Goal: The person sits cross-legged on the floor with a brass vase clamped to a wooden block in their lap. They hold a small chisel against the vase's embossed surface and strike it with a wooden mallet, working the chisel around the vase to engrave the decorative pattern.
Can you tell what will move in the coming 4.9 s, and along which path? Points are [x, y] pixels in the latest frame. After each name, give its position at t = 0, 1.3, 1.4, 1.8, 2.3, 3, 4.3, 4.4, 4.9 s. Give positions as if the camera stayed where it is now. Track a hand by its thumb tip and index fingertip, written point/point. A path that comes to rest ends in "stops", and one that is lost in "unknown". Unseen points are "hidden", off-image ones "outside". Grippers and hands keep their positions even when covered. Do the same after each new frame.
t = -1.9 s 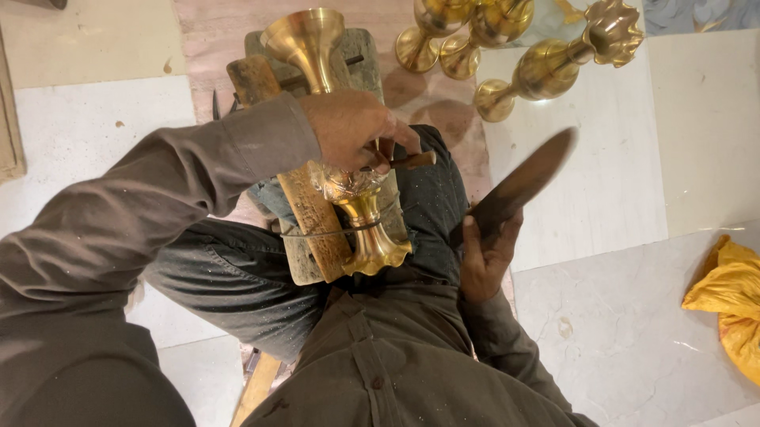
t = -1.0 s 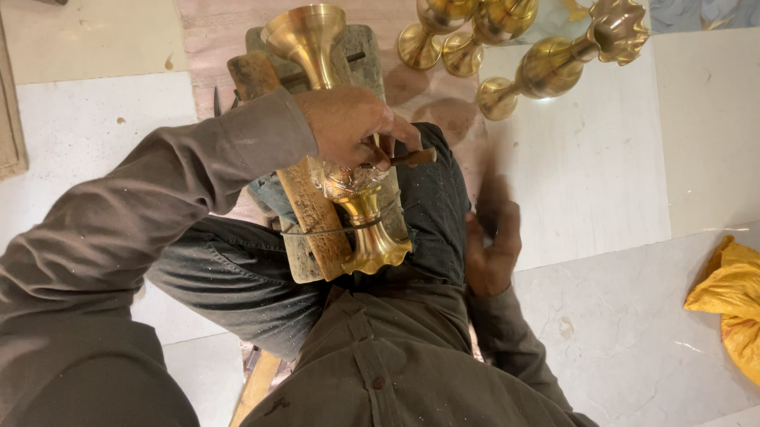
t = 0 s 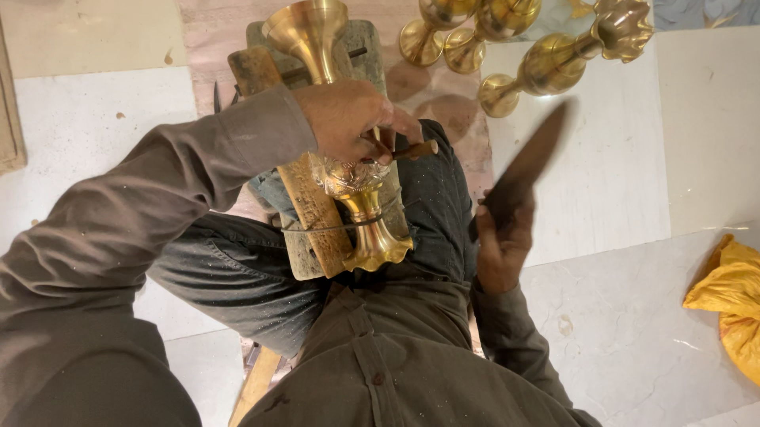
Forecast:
flat wooden mallet: [526, 166] [506, 169] [478, 160] [462, 161] [461, 161] [447, 144] [444, 105] [454, 112] [453, 169]
small chisel: [410, 151] [409, 146] [408, 146] [405, 146] [405, 145] [184, 172] [295, 170] [313, 153] [405, 149]
left hand: [378, 160]/[420, 141] [381, 156]/[421, 135] [381, 157]/[419, 136] [383, 159]/[415, 137] [380, 159]/[410, 140] [208, 181]/[192, 157] [315, 180]/[305, 157] [334, 162]/[324, 131] [388, 165]/[416, 139]
right hand: [483, 211]/[515, 177] [479, 205]/[510, 169] [479, 203]/[507, 166] [474, 204]/[497, 164] [474, 206]/[498, 165] [442, 196]/[454, 158] [448, 174]/[462, 134] [453, 178]/[465, 139] [455, 218]/[471, 176]

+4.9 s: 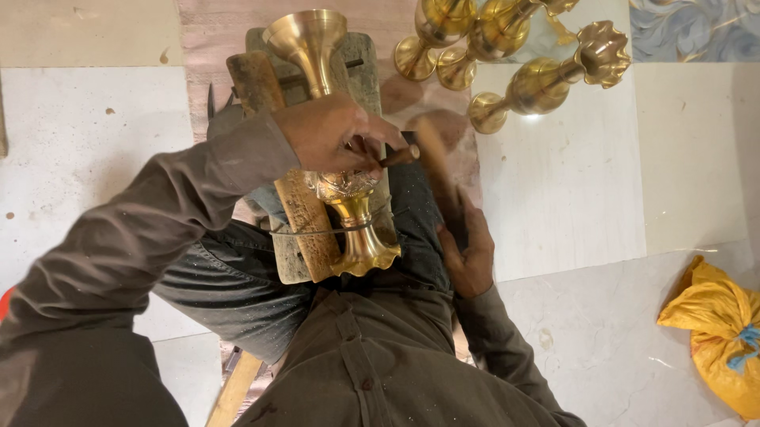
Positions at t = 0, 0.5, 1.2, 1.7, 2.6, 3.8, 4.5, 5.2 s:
flat wooden mallet: [442, 180] [508, 177] [498, 178] [520, 173] [459, 155] [442, 160] [496, 99] [484, 104]
small chisel: [395, 158] [397, 164] [399, 163] [401, 157] [397, 143] [389, 131] [387, 123] [376, 116]
left hand: [378, 173]/[406, 149] [367, 170]/[408, 157] [372, 172]/[408, 154] [377, 170]/[411, 152] [383, 164]/[410, 130] [382, 155]/[404, 112] [378, 147]/[404, 111] [371, 138]/[387, 97]
right hand: [442, 228]/[459, 188] [472, 221]/[499, 184] [482, 215]/[510, 176] [485, 210]/[510, 172] [483, 203]/[500, 159] [482, 194]/[476, 150] [489, 164]/[503, 114] [482, 155]/[489, 95]

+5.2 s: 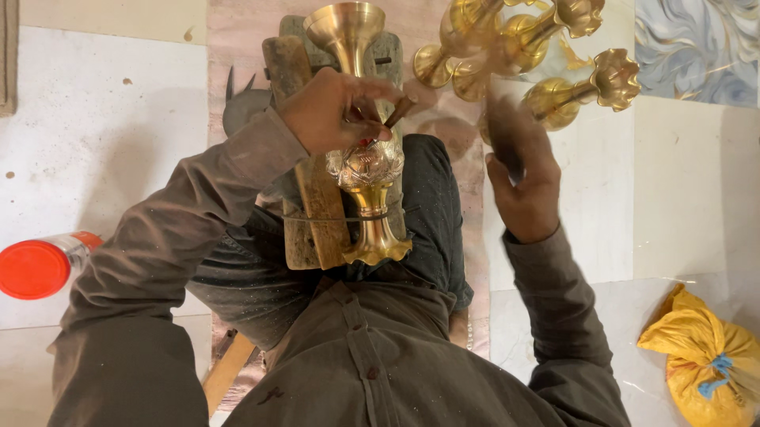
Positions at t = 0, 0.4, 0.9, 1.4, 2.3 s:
flat wooden mallet: [502, 113] [476, 92] [455, 63] [471, 52] [427, 150]
small chisel: [397, 114] [390, 108] [379, 105] [373, 106] [251, 100]
left hand: [390, 135]/[409, 97] [385, 129]/[404, 90] [386, 129]/[394, 89] [378, 127]/[390, 81] [276, 107]/[260, 77]
right hand: [494, 162]/[509, 105] [493, 152]/[499, 96] [503, 120]/[486, 59] [494, 111]/[479, 45] [447, 198]/[456, 154]

